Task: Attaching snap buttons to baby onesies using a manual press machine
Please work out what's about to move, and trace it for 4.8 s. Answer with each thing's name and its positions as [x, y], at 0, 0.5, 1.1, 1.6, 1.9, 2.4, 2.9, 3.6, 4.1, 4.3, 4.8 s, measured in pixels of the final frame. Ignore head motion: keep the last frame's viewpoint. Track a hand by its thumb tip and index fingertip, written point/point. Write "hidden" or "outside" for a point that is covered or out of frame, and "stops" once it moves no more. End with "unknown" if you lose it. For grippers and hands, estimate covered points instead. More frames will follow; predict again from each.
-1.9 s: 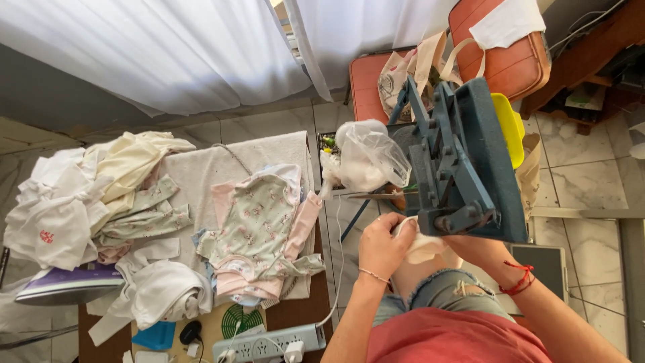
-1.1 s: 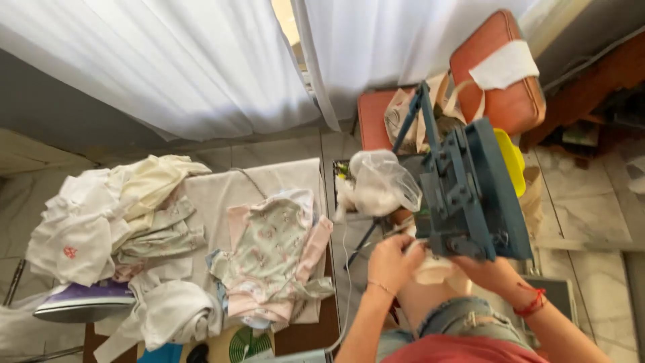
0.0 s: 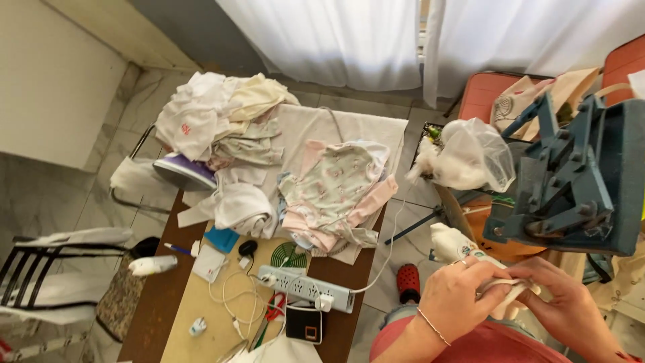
cream baby onesie: [470, 258] [455, 285] [343, 267] [331, 265] stops
pale green patterned baby onesie: [335, 187] [335, 187] [335, 187] [339, 185] [338, 180] [453, 280] [417, 296] [425, 300] [426, 300] [425, 295] [434, 308]
paper towel roll on wire holder: [267, 354] [267, 354] [267, 354] [267, 354] [267, 354] [267, 354] [267, 354] outside outside outside outside
left hand: [506, 288]/[501, 278] [488, 311]/[459, 288] [271, 279]/[266, 277] [307, 204]/[291, 219] [312, 192]/[309, 200] [437, 311]/[436, 296] outside outside [337, 332]/[339, 327] outside outside
right hand: [516, 290]/[507, 270] [482, 293]/[470, 288] [483, 303]/[463, 277] [522, 314]/[504, 289] [519, 319]/[500, 300] [464, 310]/[445, 255] [452, 323]/[450, 311] [452, 322]/[461, 312] [451, 326]/[458, 316] [457, 322]/[464, 310] [458, 330]/[465, 315]

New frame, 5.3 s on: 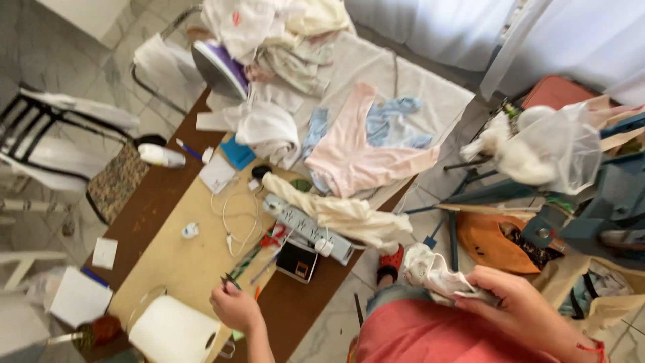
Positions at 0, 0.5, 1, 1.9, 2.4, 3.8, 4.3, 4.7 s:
pale green patterned baby onesie: [439, 277] [487, 276] [530, 283] [544, 304] [543, 310] [543, 307] [544, 307] [552, 304]
green-handled thread snips: [231, 282] [509, 309] [557, 318] [600, 338] [603, 348] [598, 347] [592, 342] outside
left hand: [234, 285]/[236, 286] [505, 307]/[510, 308] [558, 321]/[553, 316] [557, 329]/[545, 325] [554, 332]/[544, 342] [566, 334]/[565, 336] [561, 327]/[566, 329] [560, 322]/[553, 338]
right hand: [457, 303]/[467, 296] [521, 294]/[501, 283] [571, 324]/[560, 309] [593, 351]/[596, 324] [589, 357]/[607, 337] [586, 352]/[605, 339] [595, 357]/[599, 337] [577, 354]/[582, 331]

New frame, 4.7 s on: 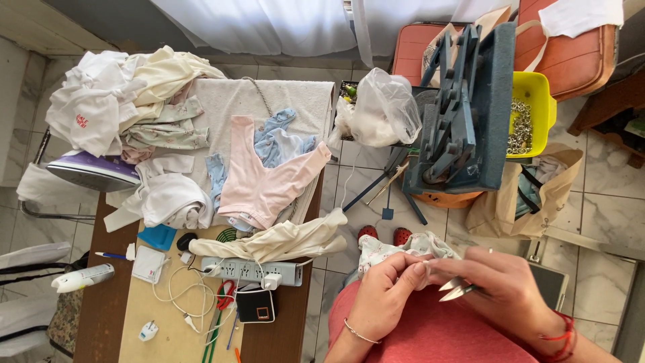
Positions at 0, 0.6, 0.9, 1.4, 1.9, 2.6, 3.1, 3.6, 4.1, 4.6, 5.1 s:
pale green patterned baby onesie: [411, 251] [405, 258] [400, 273] [405, 273] [406, 270] [409, 271] [419, 271] [424, 257] [429, 246] [431, 252] [440, 264]
green-handled thread snips: [461, 288] [469, 287] [477, 281] [473, 299] [469, 301] [501, 288] [493, 269] [496, 255] [480, 252] [496, 250] [494, 261]
left hand: [420, 264]/[422, 280] [427, 283]/[433, 286] [433, 308]/[440, 318] [426, 305]/[436, 311] [430, 303]/[438, 310] [428, 296]/[442, 311] [457, 306]/[459, 319] [483, 312]/[485, 302] [469, 273]/[467, 275] [402, 252]/[397, 250] [413, 265]/[402, 264]
right hand: [446, 283]/[436, 263] [449, 295]/[438, 271] [482, 303]/[463, 263] [462, 311]/[463, 297] [456, 312]/[460, 296] [467, 284]/[466, 281] [462, 263]/[460, 273] [476, 244]/[473, 263] [456, 250]/[452, 274] [470, 244]/[463, 262] [468, 264]/[463, 279]

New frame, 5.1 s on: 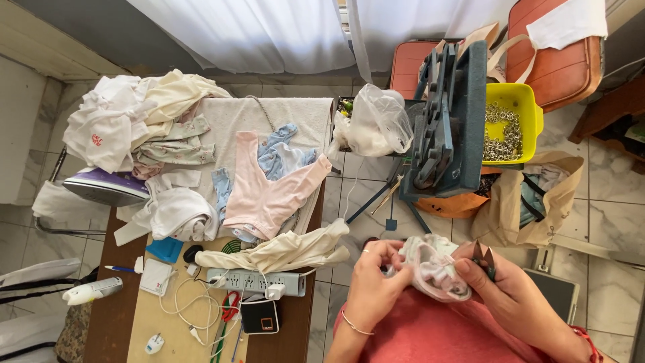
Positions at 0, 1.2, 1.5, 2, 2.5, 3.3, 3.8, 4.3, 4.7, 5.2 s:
pale green patterned baby onesie: [433, 266] [422, 250] [420, 252] [422, 262] [426, 266] [429, 266] [425, 263] [427, 260] [429, 259] [438, 264]
green-handled thread snips: [484, 262] [466, 229] [468, 247] [466, 230] [506, 246] [506, 254] [457, 272] [451, 269] [453, 266] [492, 271]
left hand: [408, 269]/[398, 268] [381, 255]/[387, 245] [378, 251]/[386, 246] [383, 245]/[388, 245] [391, 258]/[399, 244] [424, 252]/[412, 245] [419, 248]/[411, 231] [423, 249]/[413, 238] [426, 249]/[417, 241] [431, 253]/[411, 259]
right hand: [459, 266]/[455, 281] [450, 233]/[436, 236] [440, 262]/[441, 240] [446, 249]/[439, 248] [461, 258]/[456, 245] [474, 256]/[471, 251] [453, 286]/[457, 270] [446, 281]/[455, 268] [452, 278]/[458, 271] [471, 268]/[463, 259]

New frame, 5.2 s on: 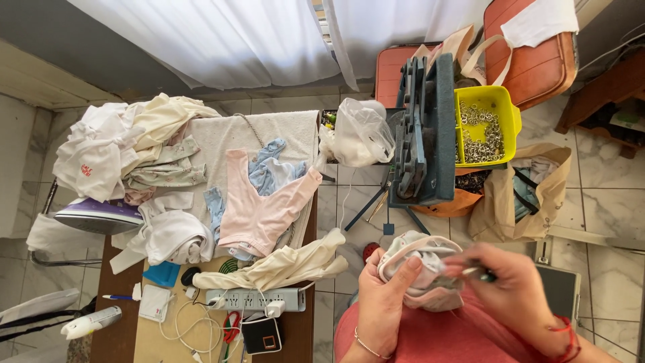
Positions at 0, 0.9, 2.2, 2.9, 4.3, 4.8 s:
pale green patterned baby onesie: [425, 270] [431, 273] [354, 290] [297, 303] [372, 242] [389, 240]
green-handled thread snips: [480, 272] [510, 239] [367, 267] [310, 236] [299, 239] [299, 239]
left hand: [418, 260]/[399, 267] [401, 253]/[401, 264] [356, 295]/[355, 313] [278, 313]/[289, 303] [385, 270]/[372, 268] [421, 248]/[413, 249]
right hand: [459, 271]/[451, 262] [484, 239]/[479, 236] [347, 277]/[358, 282] [312, 241]/[307, 237] [382, 265]/[388, 268] [455, 148]/[457, 151]

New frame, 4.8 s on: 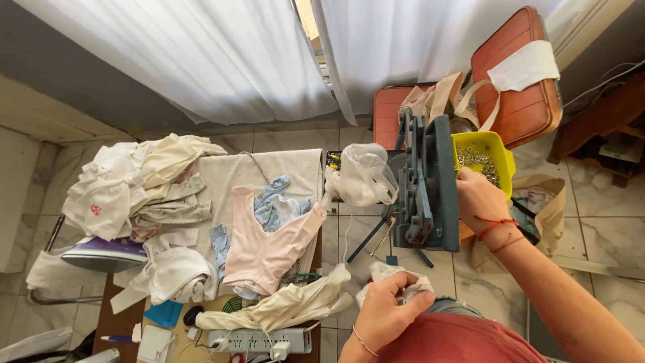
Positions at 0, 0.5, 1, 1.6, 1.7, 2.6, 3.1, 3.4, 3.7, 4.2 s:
pale green patterned baby onesie: [398, 285] [406, 293] [407, 290] [405, 295] [402, 296] [350, 327] [297, 361] [294, 353] [298, 339] [306, 332]
green-handled thread snips: [306, 277] [306, 277] [306, 277] [306, 277] [306, 277] [306, 277] [293, 278] [309, 308] [324, 321] [333, 317]
left hand: [430, 294]/[421, 294] [408, 280]/[411, 286] [407, 280]/[409, 286] [403, 285]/[407, 293] [405, 287]/[410, 295] [350, 327]/[352, 339] [296, 360]/outside [294, 355]/[298, 358] [303, 342]/[307, 346] [311, 333]/[318, 334]
right hand: [455, 190]/[457, 193] [441, 216]/[438, 224] [413, 245]/[409, 225] [417, 277]/[417, 274] [410, 288]/[411, 286] [342, 280]/[343, 277] [301, 276]/[297, 272] [312, 311]/[310, 312] [326, 327]/[325, 320] [335, 324]/[339, 314]

